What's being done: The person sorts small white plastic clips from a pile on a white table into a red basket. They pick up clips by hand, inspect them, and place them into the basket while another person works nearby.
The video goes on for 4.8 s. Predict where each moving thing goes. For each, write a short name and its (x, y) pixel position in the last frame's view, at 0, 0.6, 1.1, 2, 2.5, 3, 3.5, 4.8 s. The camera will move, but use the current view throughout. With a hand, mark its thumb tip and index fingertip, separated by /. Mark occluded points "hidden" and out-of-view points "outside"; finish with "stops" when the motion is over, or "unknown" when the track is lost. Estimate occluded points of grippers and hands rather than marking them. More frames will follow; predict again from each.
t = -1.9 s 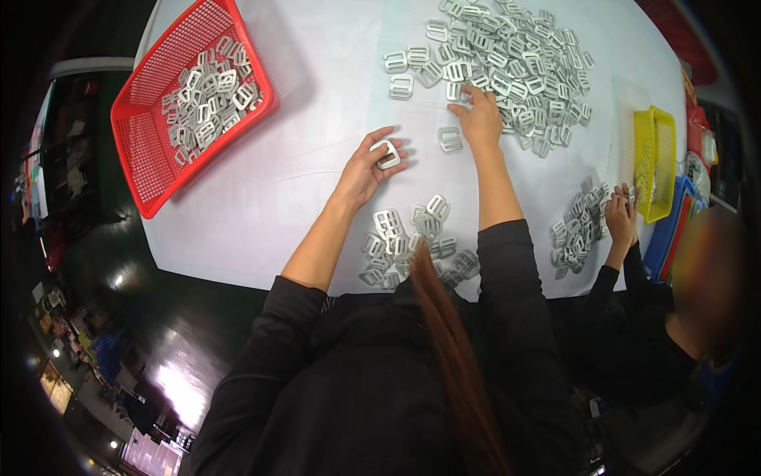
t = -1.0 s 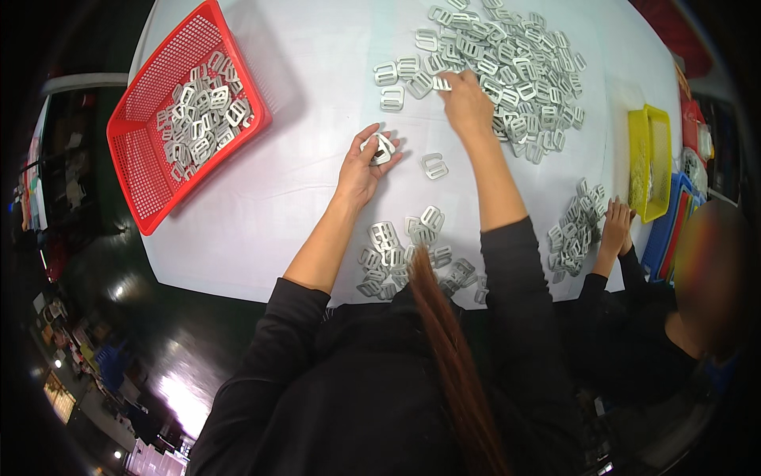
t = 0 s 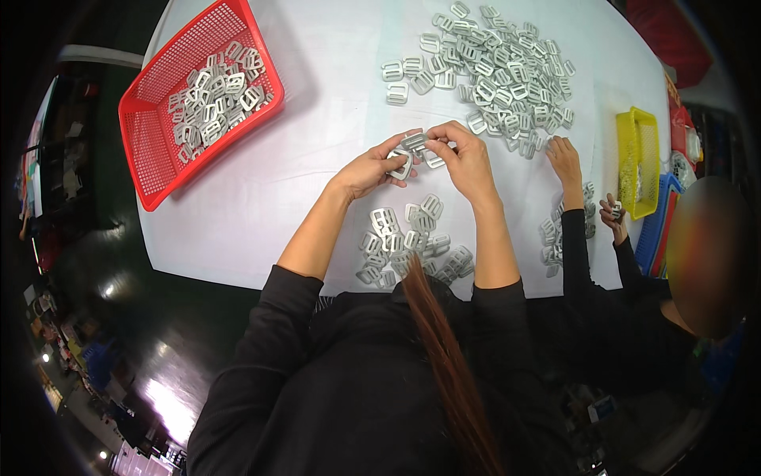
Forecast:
stack of white plastic clips: (400, 164) (408, 184) (411, 181) (381, 172) (358, 171) (374, 174) (370, 181) (206, 96)
white plastic clip: (414, 140) (426, 153) (441, 151) hidden hidden hidden hidden hidden
white plastic clip: hidden hidden hidden (398, 149) (397, 142) (376, 168) hidden hidden
left hand: (407, 157)/(416, 139) (413, 161)/(424, 164) (419, 160)/(423, 165) (377, 158)/(389, 150) (350, 158)/(363, 151) (362, 168)/(373, 155) (362, 165)/(372, 152) (210, 95)/(212, 82)
right hand: (430, 144)/(430, 137) (443, 152)/(444, 147) (450, 154)/(450, 149) (389, 171)/(393, 167) (399, 155)/(398, 145) (389, 175)/(386, 174) (434, 163)/(438, 148) (421, 254)/(424, 243)

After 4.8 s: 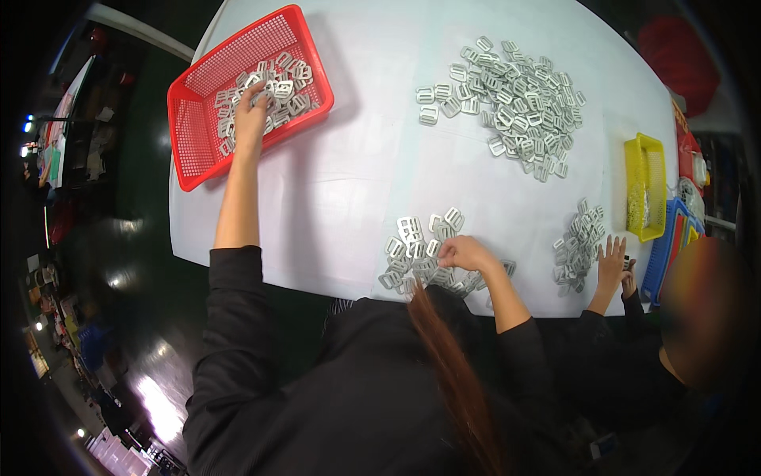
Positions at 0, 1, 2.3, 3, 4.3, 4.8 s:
stack of white plastic clips: (259, 95) (401, 149) (395, 140) (397, 141) (373, 152) (378, 159)
white plastic clip: (424, 95) (424, 95) (424, 95) (424, 95) (412, 166) hidden
white plastic clip: (442, 93) (442, 93) (442, 93) (443, 101) (420, 191) hidden
white plastic clip: (449, 107) (455, 103) (412, 120) hidden hidden hidden
white plastic clip: hidden hidden (457, 71) (457, 71) (457, 71) (460, 97)
left hand: (264, 94)/(265, 83) (401, 137)/(408, 138) (386, 127)/(402, 126) (388, 130)/(400, 127) (367, 144)/(373, 137) (371, 152)/(378, 142)
right hand: (440, 265)/(444, 256) (448, 114)/(462, 107) (420, 121)/(419, 118) (446, 109)/(449, 103) (413, 165)/(415, 161) (463, 101)/(473, 103)

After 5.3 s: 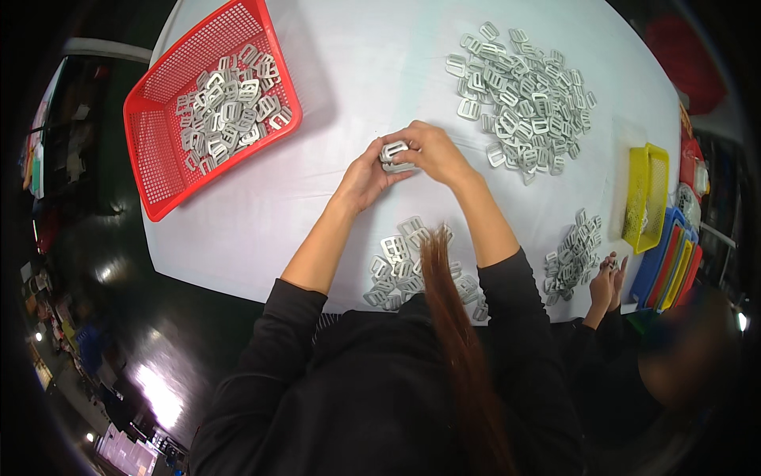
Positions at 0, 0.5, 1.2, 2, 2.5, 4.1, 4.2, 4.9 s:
stack of white plastic clips: (395, 156) (396, 157) (316, 136) (314, 162) (313, 178) (385, 200) (385, 203) (393, 196)
left hand: (383, 141)/(400, 137) (381, 136)/(401, 137) (290, 122)/(311, 112) (176, 123)/(173, 115) (322, 175)/(325, 161) (375, 182)/(390, 181) (375, 185)/(390, 184) (392, 188)/(401, 179)
right hand: (399, 154)/(395, 139) (458, 118)/(468, 106) (373, 138)/(377, 126) (297, 100)/(315, 75) (457, 85)/(476, 64) (455, 224)/(452, 209) (454, 233)/(452, 214) (408, 197)/(406, 196)

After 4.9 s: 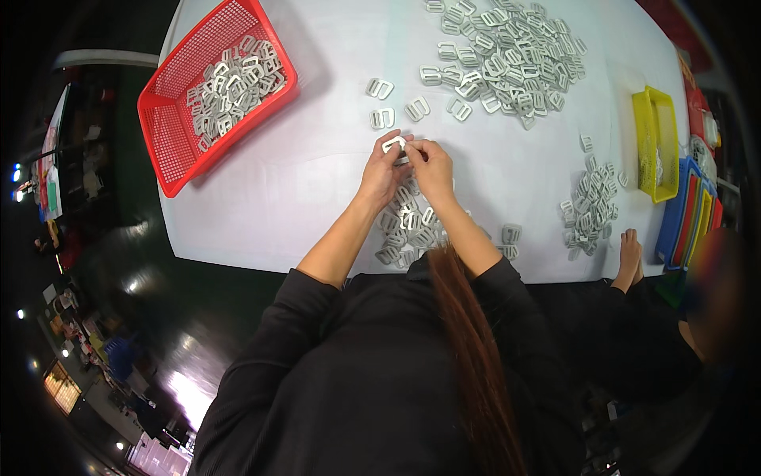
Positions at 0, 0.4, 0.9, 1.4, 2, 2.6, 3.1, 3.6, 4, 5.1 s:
stack of white plastic clips: (395, 149) (369, 142) (361, 139) (391, 144) (342, 143) (352, 141) (342, 139) (370, 125) (308, 108) (337, 131)
white plastic clip: (379, 88) (379, 88) (379, 88) (379, 88) (379, 88) (379, 88) (377, 103) (375, 120) hidden hidden
white plastic clip: (383, 118) (383, 118) (383, 118) (383, 118) (383, 118) (405, 131) hidden hidden hidden hidden
white plastic clip: (417, 109) (418, 106) (411, 143) hidden hidden hidden hidden hidden hidden hidden
white plastic clip: (459, 109) (459, 109) (459, 108) (390, 137) hidden hidden hidden hidden hidden hidden
left hand: (392, 141)/(401, 133) (366, 136)/(372, 125) (353, 132)/(361, 122) (370, 124)/(393, 124) (339, 138)/(344, 127) (348, 135)/(352, 124) (338, 133)/(343, 122) (361, 127)/(368, 113) (298, 102)/(304, 86) (336, 124)/(345, 109)
right hand: (409, 148)/(408, 148) (414, 115)/(421, 104) (469, 115)/(464, 103) (397, 141)/(391, 128) (383, 127)/(385, 105) (414, 132)/(418, 129) (375, 91)/(382, 77) (383, 126)/(387, 125) (406, 149)/(405, 136) (441, 100)/(434, 96)

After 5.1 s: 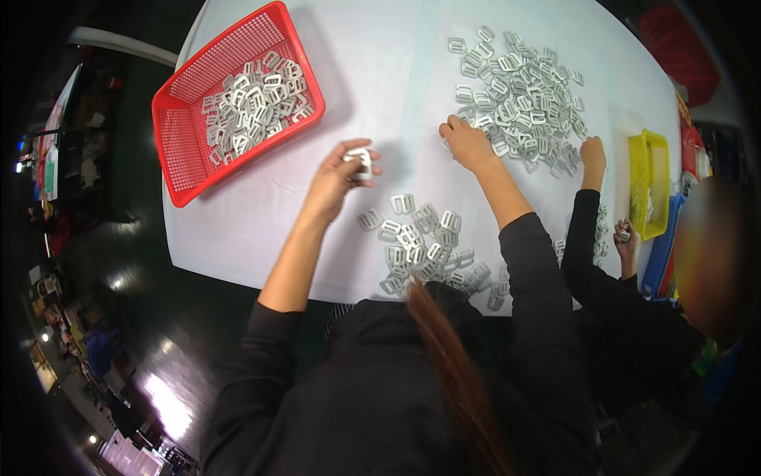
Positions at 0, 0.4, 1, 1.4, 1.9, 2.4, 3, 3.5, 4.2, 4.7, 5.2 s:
stack of white plastic clips: (358, 164) (405, 176) (404, 164) (413, 169) (412, 169) (419, 183) (420, 168) (412, 166) (419, 163) (420, 168) (385, 181)
white plastic clip: (447, 140) (434, 150) hidden hidden hidden hidden hidden hidden hidden hidden hidden
white plastic clip: hidden (463, 128) (445, 139) (419, 161) hidden hidden hidden hidden hidden hidden hidden
white plastic clip: hidden hidden hidden (476, 138) (467, 151) (441, 167) hidden hidden hidden hidden hidden
white plastic clip: hidden hidden hidden hidden hidden hidden hidden hidden (478, 104) (441, 161) (435, 178)
left hand: (359, 158)/(368, 144) (400, 168)/(405, 157) (407, 157)/(410, 145) (412, 161)/(419, 154) (400, 147)/(421, 153) (406, 163)/(425, 166) (420, 167)/(420, 155) (409, 155)/(416, 151) (421, 159)/(426, 149) (425, 163)/(429, 153) (388, 175)/(390, 163)
right hand: (453, 140)/(446, 135) (430, 155)/(433, 152) (449, 144)/(447, 136) (426, 162)/(428, 148) (461, 159)/(463, 145) (445, 167)/(447, 160) (425, 183)/(427, 193) (475, 136)/(483, 135) (480, 115)/(481, 105) (454, 166)/(448, 160) (449, 172)/(447, 171)

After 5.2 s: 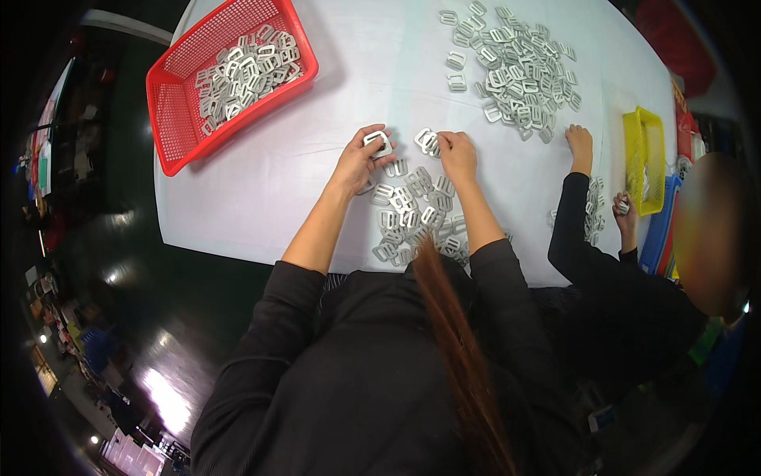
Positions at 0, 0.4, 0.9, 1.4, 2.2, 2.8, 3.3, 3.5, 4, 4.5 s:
stack of white plastic clips: (377, 144) (376, 146) (380, 146) (386, 147) (396, 149) (388, 153) (414, 152) (417, 166) (286, 62) (229, 72)
white plastic clip: (428, 143) (427, 134) (433, 119) (433, 119) hidden hidden hidden hidden hidden hidden
left hand: (380, 137)/(382, 127) (376, 137)/(381, 129) (365, 126)/(387, 129) unknown
right hand: (442, 137)/(440, 136) (437, 142)/(444, 137) (433, 151)/(442, 145) (440, 131)/(450, 121) (436, 125)/(434, 120) (467, 155)/(462, 134) (432, 143)/(430, 141) (412, 159)/(415, 152) (449, 150)/(453, 132) (406, 165)/(407, 159)

